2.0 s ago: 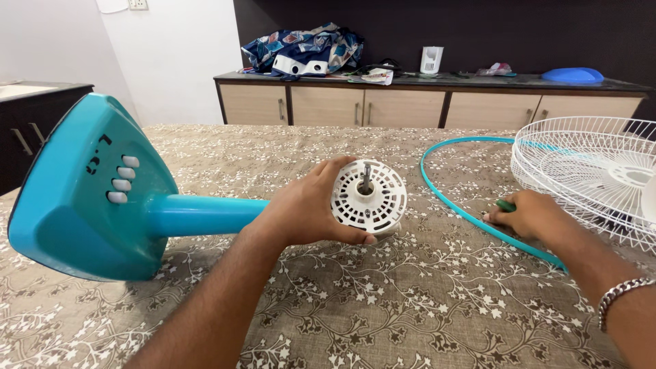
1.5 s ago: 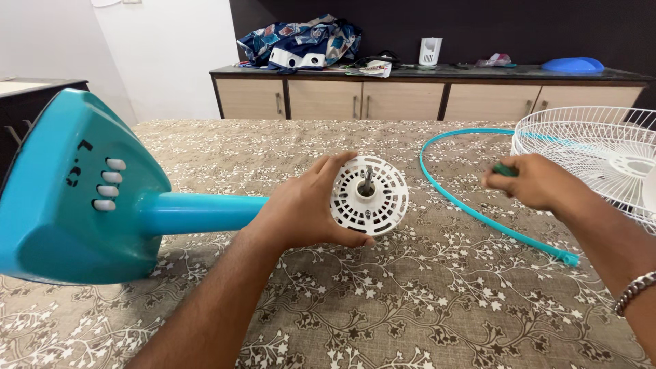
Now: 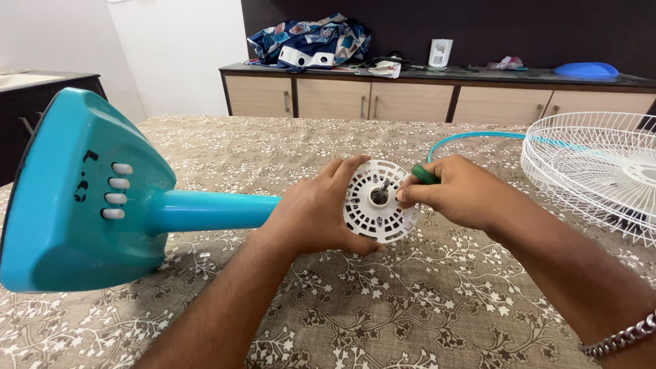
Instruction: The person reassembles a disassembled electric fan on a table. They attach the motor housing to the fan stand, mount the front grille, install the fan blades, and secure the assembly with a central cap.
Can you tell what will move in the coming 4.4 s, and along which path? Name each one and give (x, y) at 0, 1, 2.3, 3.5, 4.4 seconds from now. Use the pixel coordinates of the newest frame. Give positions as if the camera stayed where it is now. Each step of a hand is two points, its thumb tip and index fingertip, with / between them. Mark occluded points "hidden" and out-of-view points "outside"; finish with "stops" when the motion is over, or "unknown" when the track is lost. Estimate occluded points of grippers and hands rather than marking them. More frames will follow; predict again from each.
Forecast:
green screwdriver: (423, 175) (420, 173) (445, 152) (414, 166) (416, 160)
right hand: (399, 198)/(402, 201) (403, 192)/(400, 195) (482, 118)/(462, 141) (435, 151)/(412, 160) (411, 157)/(411, 151)

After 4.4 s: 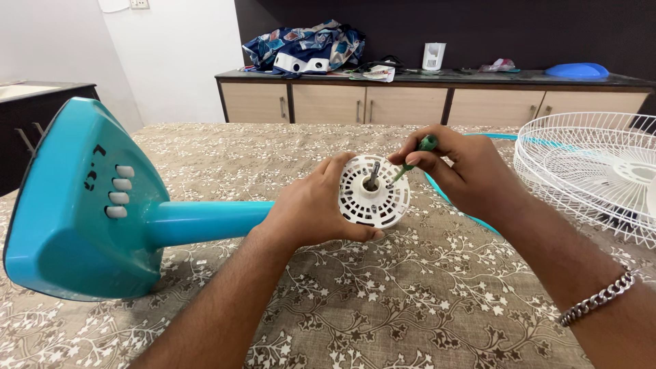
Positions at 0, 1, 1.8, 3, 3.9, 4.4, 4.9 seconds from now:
green screwdriver: (412, 161) (394, 161) (401, 164) (400, 163) (398, 161) (398, 157) (405, 157)
right hand: (407, 159)/(407, 152) (407, 158)/(390, 128) (402, 158)/(387, 132) (400, 154)/(389, 124) (402, 159)/(387, 129) (406, 150)/(387, 119) (419, 152)/(397, 122)

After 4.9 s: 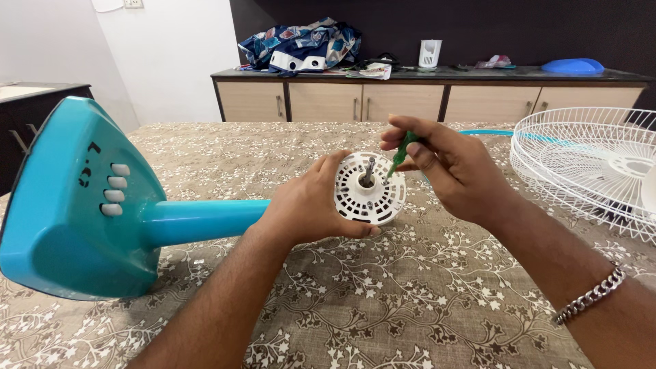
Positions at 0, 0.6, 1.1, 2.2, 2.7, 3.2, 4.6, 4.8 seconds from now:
green screwdriver: (400, 155) (394, 158) (393, 156) (482, 116) (501, 202) (503, 204) (468, 140) (433, 158)
left hand: (369, 239)/(340, 154) (368, 238)/(340, 154) (370, 240)/(339, 153) (372, 235)/(337, 151) (360, 249)/(343, 148) (352, 239)/(329, 161) (350, 239)/(328, 169) (351, 239)/(328, 170)
right hand: (414, 150)/(392, 121) (397, 154)/(391, 136) (400, 155)/(385, 131) (462, 105)/(459, 103) (480, 210)/(481, 205) (488, 212)/(484, 208) (422, 146)/(422, 140) (382, 171)/(374, 162)

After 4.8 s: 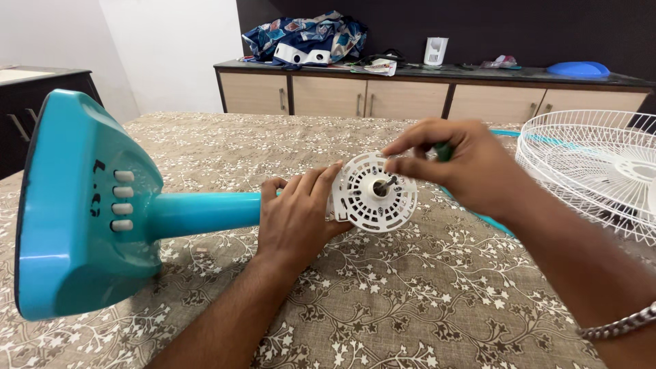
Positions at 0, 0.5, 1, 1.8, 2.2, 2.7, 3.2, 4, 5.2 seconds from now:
green screwdriver: (444, 154) (412, 192) (383, 191) (378, 198) (377, 197) (405, 168) (442, 130) (391, 142) (384, 170)
small metal screw: hidden (361, 188) (355, 194) stops
right hand: (391, 165)/(383, 156) (370, 199)/(368, 185) (363, 204)/(365, 192) (363, 208)/(365, 197) (360, 209)/(362, 198) (360, 207)/(361, 191) (433, 109)/(429, 66) (386, 151)/(383, 147) (378, 174)/(377, 169)

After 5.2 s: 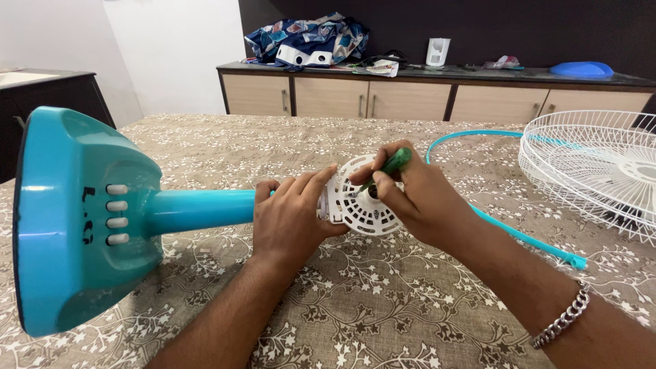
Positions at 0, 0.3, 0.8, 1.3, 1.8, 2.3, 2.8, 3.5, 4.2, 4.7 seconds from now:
green screwdriver: (384, 171) (383, 173) (383, 176) (379, 176) (372, 173) stops
right hand: (378, 176)/(378, 171) (375, 178)/(377, 171) (377, 180)/(378, 172) (372, 183)/(371, 169) (373, 183)/(360, 151) (387, 171)/(356, 152) (387, 169)/(360, 156) (385, 169)/(360, 158) (388, 168)/(365, 160) (390, 167)/(365, 157)

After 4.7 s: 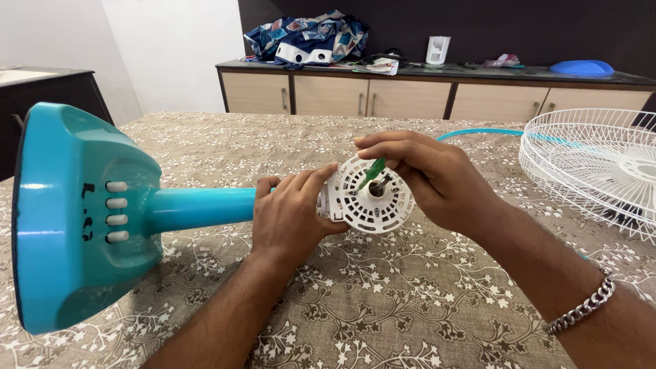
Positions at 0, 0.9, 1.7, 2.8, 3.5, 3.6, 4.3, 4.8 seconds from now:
green screwdriver: (375, 168) (365, 169) (362, 176) (367, 169) (362, 180) (367, 174) (358, 171) (362, 162)
right hand: (391, 163)/(366, 153) (375, 168)/(352, 139) (373, 178)/(350, 148) (366, 181)/(352, 145) (368, 179)/(350, 151) (358, 187)/(348, 155) (363, 167)/(346, 140) (365, 156)/(353, 125)

